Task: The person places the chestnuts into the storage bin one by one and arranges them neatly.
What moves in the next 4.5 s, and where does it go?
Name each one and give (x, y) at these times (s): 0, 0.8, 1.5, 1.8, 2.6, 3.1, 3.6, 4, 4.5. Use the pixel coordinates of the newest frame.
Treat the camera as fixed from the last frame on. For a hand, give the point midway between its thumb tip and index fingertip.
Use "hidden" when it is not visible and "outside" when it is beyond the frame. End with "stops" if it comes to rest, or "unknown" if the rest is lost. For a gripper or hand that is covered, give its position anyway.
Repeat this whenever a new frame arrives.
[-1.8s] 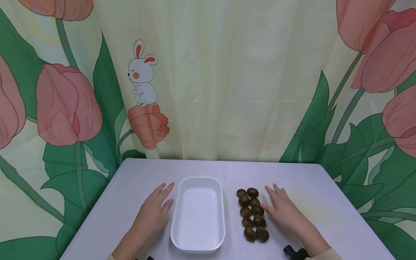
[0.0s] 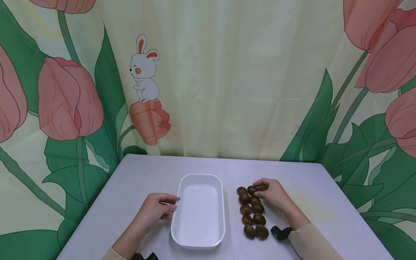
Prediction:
brown chestnut: (252, 190) (252, 190) (251, 185) (248, 183) (232, 180) (221, 179) (210, 178) (203, 177) (197, 179)
right hand: (257, 191) (255, 191) (253, 186) (251, 183) (234, 180) (223, 179) (212, 179) (205, 179) (198, 180)

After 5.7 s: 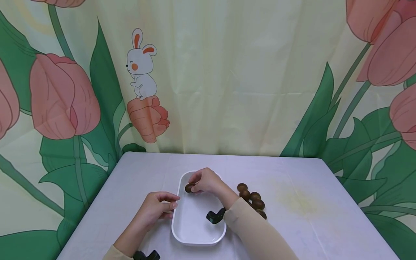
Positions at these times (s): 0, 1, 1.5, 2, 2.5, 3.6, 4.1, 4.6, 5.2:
right hand: (192, 189) (192, 188) (192, 186) (194, 186) (197, 183) (215, 173) (231, 175) (244, 180) (248, 185)

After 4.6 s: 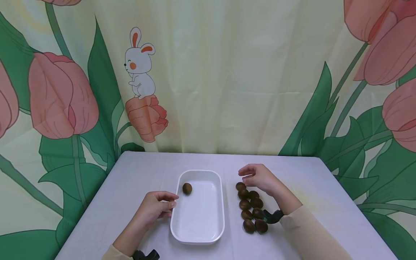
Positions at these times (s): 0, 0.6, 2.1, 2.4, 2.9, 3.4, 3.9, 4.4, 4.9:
brown chestnut: (240, 186) (240, 186) (242, 185) (243, 184) (244, 184) (245, 182) (244, 178) (238, 177) (227, 176)
right hand: (243, 178) (246, 184) (244, 185) (244, 185) (245, 186) (246, 185) (245, 181) (238, 178) (227, 178)

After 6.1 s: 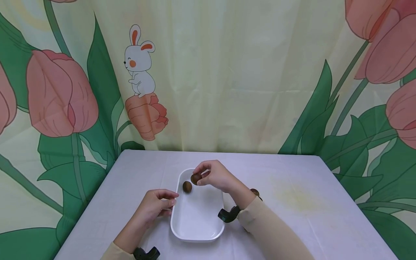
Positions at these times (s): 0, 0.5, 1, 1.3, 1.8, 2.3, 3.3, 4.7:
brown chestnut: (196, 178) (192, 184) (190, 189) (189, 190) (190, 191) (191, 192) (186, 194) (187, 194)
right hand: (197, 180) (193, 187) (191, 192) (190, 193) (191, 193) (193, 194) (192, 193) (207, 184)

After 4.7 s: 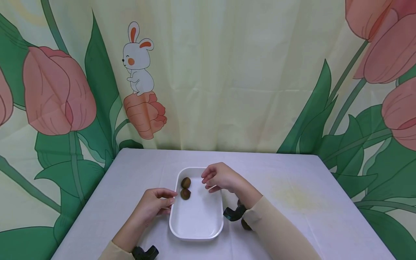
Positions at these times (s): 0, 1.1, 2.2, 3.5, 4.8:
right hand: (206, 183) (234, 183) (257, 188) (254, 190) (255, 190)

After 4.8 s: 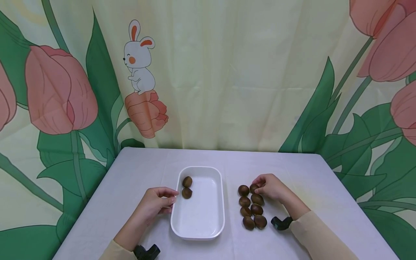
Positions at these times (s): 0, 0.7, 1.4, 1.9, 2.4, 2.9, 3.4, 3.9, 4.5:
brown chestnut: (254, 188) (254, 182) (243, 182) (229, 184) (215, 186) (203, 180) (195, 180) (192, 186) (190, 196)
right hand: (257, 190) (255, 184) (244, 184) (230, 185) (216, 188) (205, 183) (196, 182) (193, 189) (192, 199)

